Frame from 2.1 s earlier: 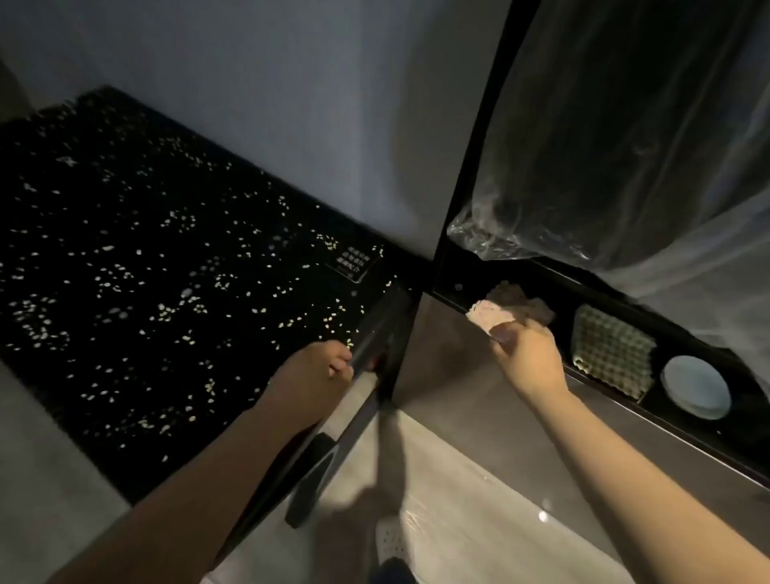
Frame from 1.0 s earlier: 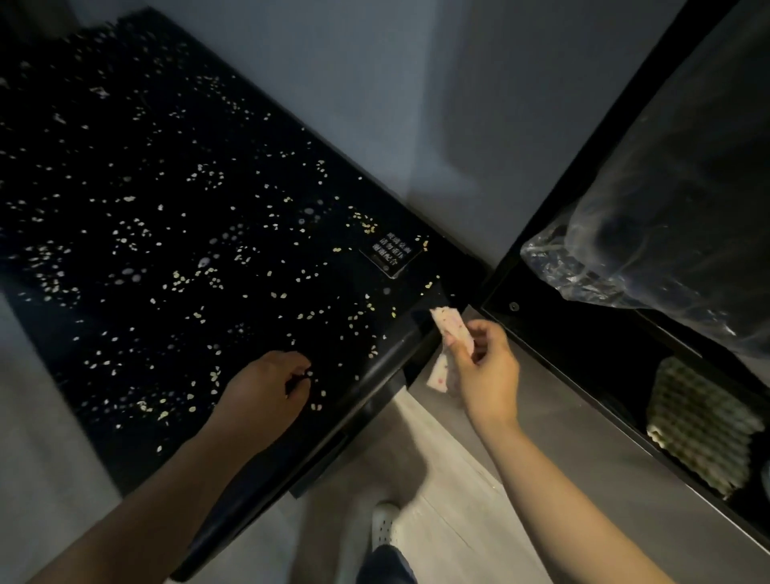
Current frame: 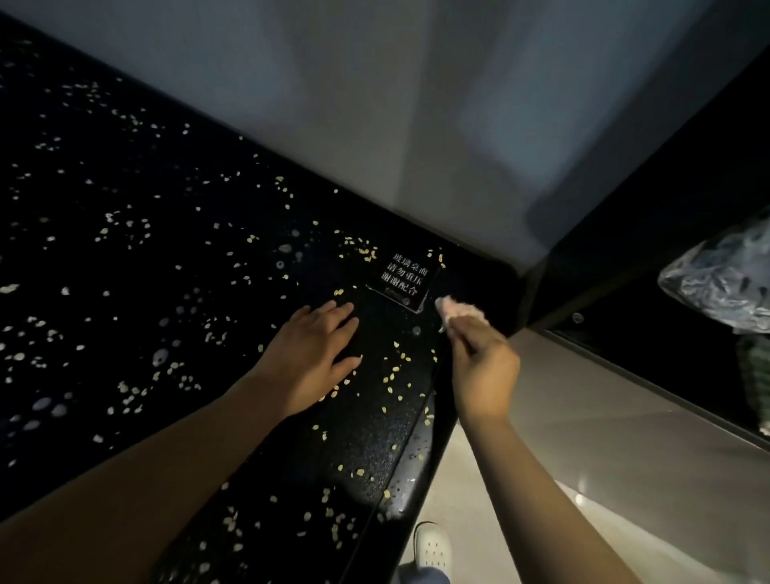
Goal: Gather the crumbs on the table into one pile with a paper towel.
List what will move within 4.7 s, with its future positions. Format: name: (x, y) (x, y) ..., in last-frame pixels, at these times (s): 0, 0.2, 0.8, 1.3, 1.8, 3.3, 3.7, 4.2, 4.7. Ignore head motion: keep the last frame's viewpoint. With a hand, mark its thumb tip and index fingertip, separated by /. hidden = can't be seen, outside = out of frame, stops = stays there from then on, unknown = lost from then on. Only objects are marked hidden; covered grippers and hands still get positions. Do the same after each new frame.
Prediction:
pink-patterned paper towel: (457, 312) (449, 313) (444, 283) (451, 261) (467, 291) (449, 351) (413, 374) (398, 408) (425, 429)
pale oat crumbs: (396, 374) (396, 374) (396, 374) (396, 374) (396, 374) (396, 374) (396, 374) (360, 392) (343, 457)
left hand: (363, 353)/(360, 307) (360, 359)/(357, 313) (366, 357)/(357, 321) (366, 354)/(357, 320) (365, 353)/(358, 318) (310, 433)/(305, 366) (309, 430)/(303, 370) (309, 434)/(305, 367) (262, 520)/(260, 449)
right hand: (451, 334)/(449, 318) (462, 313)/(458, 298) (444, 299)/(437, 286) (463, 274)/(455, 262) (473, 304)/(472, 291) (447, 370)/(447, 353) (428, 383)/(421, 367) (392, 432)/(389, 413) (424, 443)/(422, 428)

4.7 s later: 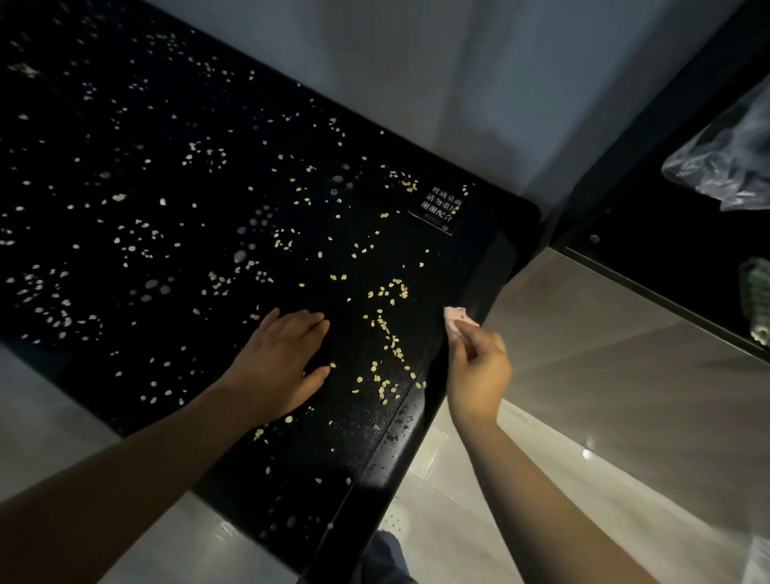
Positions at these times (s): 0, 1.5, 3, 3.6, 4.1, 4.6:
pink-patterned paper towel: (457, 319) (397, 372) (307, 418) (293, 456) (329, 497) (321, 465)
pale oat crumbs: (389, 337) (369, 367) (331, 381) (267, 403) stops
left hand: (325, 375)/(322, 328) (264, 412)/(278, 354) (245, 434)/(275, 356) (228, 454)/(249, 380) (201, 456)/(226, 379) (175, 440)/(218, 371)
right hand: (456, 330)/(455, 319) (387, 397)/(387, 377) (309, 440)/(313, 420) (286, 481)/(291, 459) (309, 528)/(319, 503) (320, 474)/(326, 453)

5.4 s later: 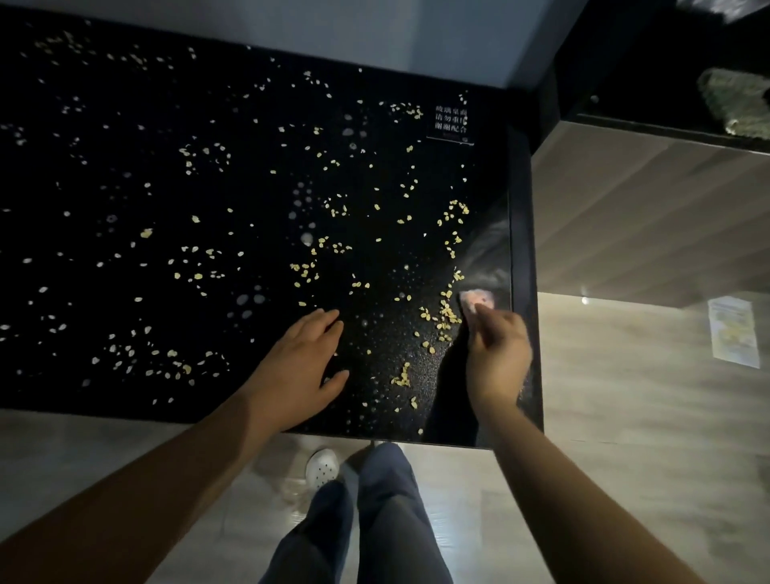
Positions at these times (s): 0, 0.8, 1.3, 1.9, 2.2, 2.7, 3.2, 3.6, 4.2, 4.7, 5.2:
pink-patterned paper towel: (475, 303) (421, 284) (498, 229) (486, 202) (433, 203) (475, 186) (419, 180) (479, 116) (466, 116) (461, 79) (389, 109)
left hand: (352, 365)/(343, 312) (360, 358)/(336, 320) (366, 308)/(350, 276) (357, 285)/(339, 263) (356, 282)/(340, 264) (347, 246)/(344, 214) (356, 206)/(348, 173) (356, 195)/(347, 160) (365, 178)/(345, 169) stops
right hand: (477, 333)/(475, 310) (426, 307)/(418, 289) (499, 224)/(498, 220) (490, 190)/(487, 187) (440, 220)/(433, 207) (478, 167)/(477, 175) (425, 191)/(421, 184) (480, 96)/(479, 105) (469, 94)/(468, 102) (461, 75)/(460, 74) (398, 113)/(391, 107)

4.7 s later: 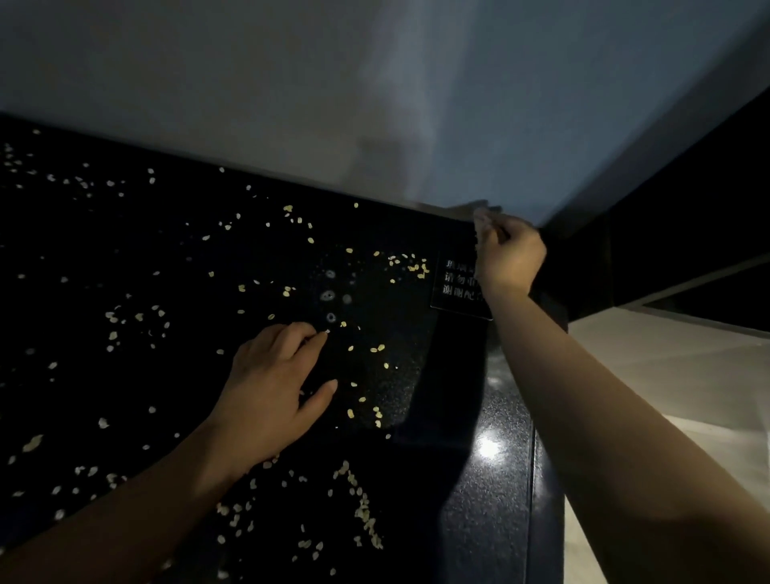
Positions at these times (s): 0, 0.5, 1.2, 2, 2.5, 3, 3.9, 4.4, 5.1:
pink-patterned paper towel: (484, 224) (385, 268) (405, 241) (396, 315) (410, 307) (420, 307) (310, 438) (363, 460) (456, 341)
pale oat crumbs: (361, 506) (361, 506) (361, 506) (361, 506) (361, 506) (361, 506) (270, 545) outside outside
left hand: (334, 380)/(320, 342) (332, 381)/(320, 341) (331, 381)/(319, 342) (327, 391)/(317, 344) (313, 393)/(311, 339) (258, 427)/(244, 365) (214, 487)/(229, 400) (206, 537)/(211, 447) (198, 554)/(215, 445)
right hand: (485, 221)/(484, 216) (395, 276)/(388, 265) (412, 243)/(410, 234) (405, 333)/(398, 321) (415, 322)/(411, 306) (420, 322)/(421, 306) (317, 454)/(313, 434) (365, 491)/(362, 467) (463, 347)/(464, 334)

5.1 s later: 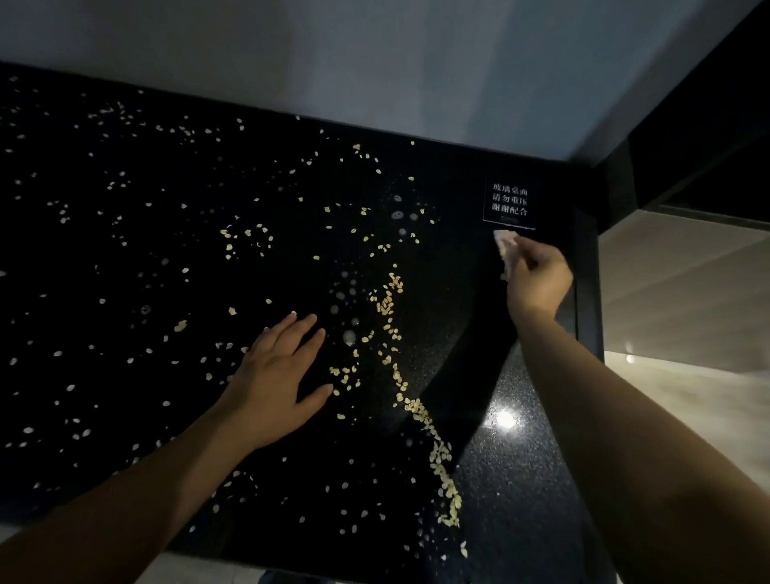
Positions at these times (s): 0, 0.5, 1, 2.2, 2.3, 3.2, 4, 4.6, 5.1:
pink-patterned paper towel: (505, 247) (457, 360) (415, 402) (410, 465) (420, 474) (447, 526) (424, 453) (429, 392) (381, 383)
pale oat crumbs: (409, 401) (409, 401) (357, 446) (392, 478) (397, 498) (346, 454) stops
left hand: (333, 383)/(323, 325) (337, 384)/(324, 324) (308, 457)/(316, 384) (322, 474)/(318, 401) (323, 483)/(316, 409) (262, 516)/(270, 437) (228, 485)/(237, 411) (226, 493)/(238, 413) (243, 413)/(239, 366)
right hand: (512, 250)/(511, 242) (468, 356)/(466, 340) (420, 394)/(416, 382) (418, 479)/(413, 460) (431, 480)/(425, 460) (454, 517)/(458, 501) (431, 451)/(437, 434) (430, 394)/(433, 379) (387, 367)/(383, 356)

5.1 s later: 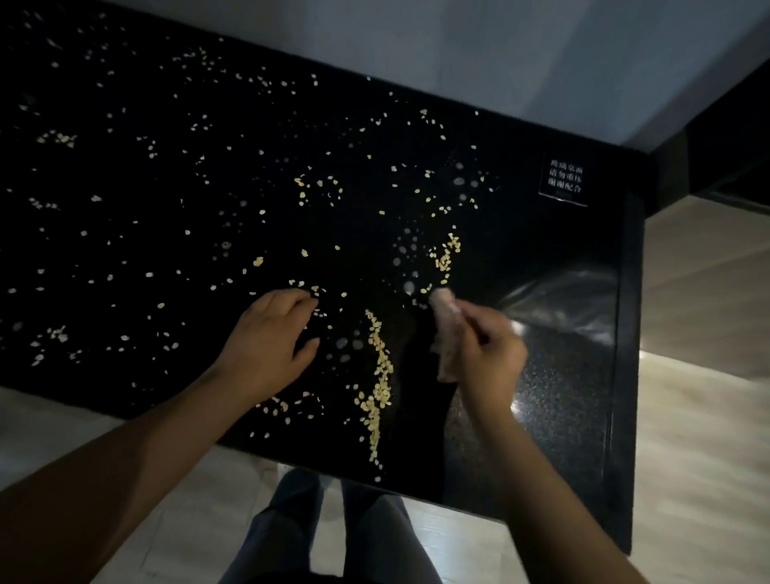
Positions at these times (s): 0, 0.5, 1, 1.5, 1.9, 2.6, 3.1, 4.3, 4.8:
pink-patterned paper towel: (446, 325) (387, 302) (450, 244) (490, 243) (410, 225) (427, 195) (450, 157) (472, 99) (448, 80)
left hand: (315, 343)/(311, 302) (333, 295)/(320, 255) (330, 297)/(321, 253) (331, 272)/(327, 235) (344, 264)/(334, 232) (363, 251)/(345, 225) (364, 234)/(346, 218) (374, 184)/(355, 159) (352, 178)/(336, 152)
right hand: (452, 311)/(450, 301) (388, 311)/(384, 299) (447, 253)/(449, 245) (494, 217)/(498, 226) (410, 234)/(410, 224) (430, 199)/(428, 191) (449, 168)/(444, 156) (470, 111)/(468, 102) (440, 77)/(441, 83)

